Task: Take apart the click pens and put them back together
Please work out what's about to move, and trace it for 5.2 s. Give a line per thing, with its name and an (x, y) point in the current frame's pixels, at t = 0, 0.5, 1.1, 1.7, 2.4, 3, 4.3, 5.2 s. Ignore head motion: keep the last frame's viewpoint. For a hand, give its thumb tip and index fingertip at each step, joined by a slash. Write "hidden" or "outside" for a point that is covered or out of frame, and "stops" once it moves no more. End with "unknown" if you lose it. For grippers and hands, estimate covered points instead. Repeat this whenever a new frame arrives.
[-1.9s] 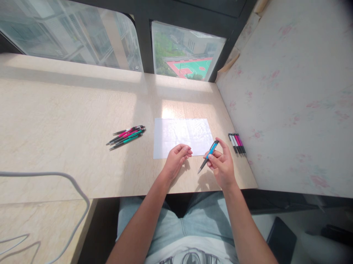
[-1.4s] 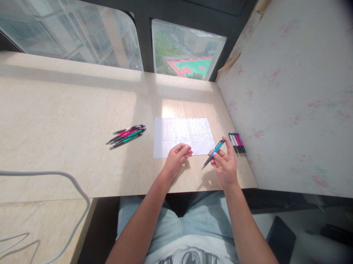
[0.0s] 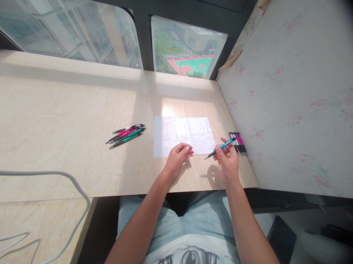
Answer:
blue click pen: (221, 148) (230, 147) (215, 119) (213, 119) (215, 118) (215, 118) (224, 142) (222, 144)
left hand: (191, 148)/(192, 149) (192, 156)/(195, 146) (192, 162)/(193, 150) unknown
right hand: (217, 147)/(222, 140) (226, 137)/(219, 141) (207, 115)/(208, 122) (206, 115)/(207, 122) (208, 115)/(208, 121) (208, 115)/(208, 121) (224, 138)/(224, 134) (222, 139)/(226, 134)

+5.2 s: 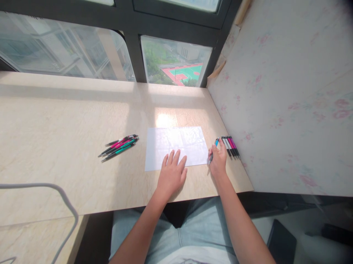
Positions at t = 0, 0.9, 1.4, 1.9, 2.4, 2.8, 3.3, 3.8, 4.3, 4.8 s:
blue click pen: (213, 150) (217, 149) (221, 149) (217, 148) (225, 146) stops
green click pen (barrel): (122, 150) (122, 150) (122, 150) (122, 150) (122, 150) (122, 150) (122, 150) (122, 150) (126, 151) (130, 159)
right hand: (214, 145)/(218, 139) (220, 155)/(220, 156) (226, 154)/(225, 158) (223, 156)/(221, 155) (229, 153)/(228, 152) (218, 157)/(216, 154) (199, 166)/(196, 166) (202, 166)/(199, 165) (206, 164)/(203, 164) (206, 164)/(203, 164)

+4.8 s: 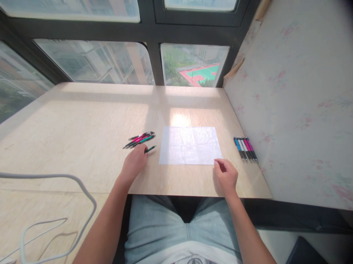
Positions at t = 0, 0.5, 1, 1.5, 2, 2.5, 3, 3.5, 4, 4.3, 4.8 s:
green click pen (barrel): (147, 151) (182, 158) (185, 161) (185, 160) (186, 161) (188, 159) (190, 160) (190, 159) (186, 153) stops
left hand: (146, 153)/(148, 151) (184, 157)/(184, 156) (187, 160)/(188, 158) (187, 159)/(187, 159) (187, 160)/(187, 159) (188, 160)/(188, 158) (191, 161)/(191, 158) (188, 157)/(189, 159) (185, 154)/(187, 153) stops
right hand: (216, 163)/(214, 162) (213, 162)/(205, 162) (203, 163)/(203, 173) (201, 166)/(201, 173) (199, 172)/(199, 177) (206, 159)/(205, 169) (208, 156)/(201, 159) (204, 161)/(199, 158) (204, 155)/(203, 165) (202, 159)/(204, 153) (202, 160)/(204, 151)

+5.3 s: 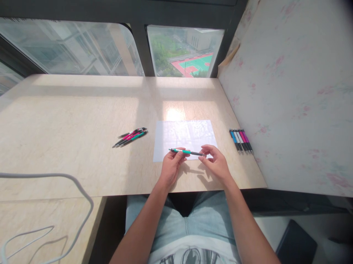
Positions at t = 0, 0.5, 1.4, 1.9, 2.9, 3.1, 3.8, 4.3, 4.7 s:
green click pen (barrel): (182, 152) (181, 151) (176, 150) (172, 149) stops
black pen grip section: hidden hidden (200, 150) (206, 150) (205, 137) stops
left hand: (183, 150)/(184, 150) (181, 150)/(182, 149) (177, 149)/(178, 148) (172, 148)/(174, 147) (171, 149)/(173, 148) (171, 148)/(174, 147) (180, 151)/(179, 150) stops
right hand: (199, 156)/(201, 150) (200, 155)/(198, 153) (207, 152)/(205, 151) (214, 150)/(212, 155) (207, 142)/(208, 142) (205, 142)/(206, 142) (198, 157)/(195, 158) (197, 157)/(195, 159) (196, 157)/(195, 161)

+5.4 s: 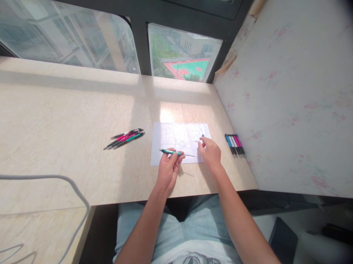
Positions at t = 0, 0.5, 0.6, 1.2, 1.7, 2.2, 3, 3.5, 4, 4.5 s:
green click pen (barrel): (172, 153) (177, 154) (176, 154) (173, 153) (173, 153) (180, 153) (176, 154) (176, 154) (176, 154) (181, 156)
thin pen ink refill: (189, 155) (193, 160) (194, 160) (196, 143) (193, 141) stops
left hand: (179, 153)/(175, 151) (185, 155)/(181, 153) (183, 154)/(180, 153) (179, 153)/(175, 151) (177, 152)/(176, 152) (186, 155)/(186, 153) (181, 154)/(181, 154) (181, 155)/(181, 154) (181, 155)/(179, 152) (185, 158)/(181, 149)
right hand: (201, 143)/(199, 141) (200, 163)/(195, 164) (202, 164)/(198, 165) (201, 151)/(198, 148) (198, 155)/(195, 152) (191, 156)/(189, 151) (192, 145)/(190, 147) (190, 143)/(189, 141) (188, 148)/(186, 147) (188, 159)/(185, 156)

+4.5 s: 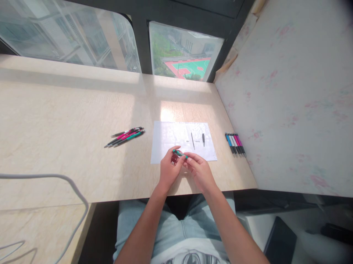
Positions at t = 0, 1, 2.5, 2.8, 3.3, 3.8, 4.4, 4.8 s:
green click pen (barrel): (180, 154) (177, 148) (180, 138) (180, 138) (180, 138) (179, 136) (180, 139) (176, 149)
left hand: (185, 157)/(181, 148) (179, 150)/(173, 141) (191, 173)/(193, 176) (191, 173)/(193, 177) (190, 171)/(191, 175) (181, 138)/(176, 135) (181, 137)/(181, 134) (175, 147)/(176, 146)
right hand: (187, 158)/(185, 154) (198, 164)/(196, 162) (194, 167)/(192, 175) (194, 167)/(192, 175) (194, 167)/(191, 174) (193, 167)/(191, 174) (193, 167)/(191, 174) (196, 155)/(192, 152)

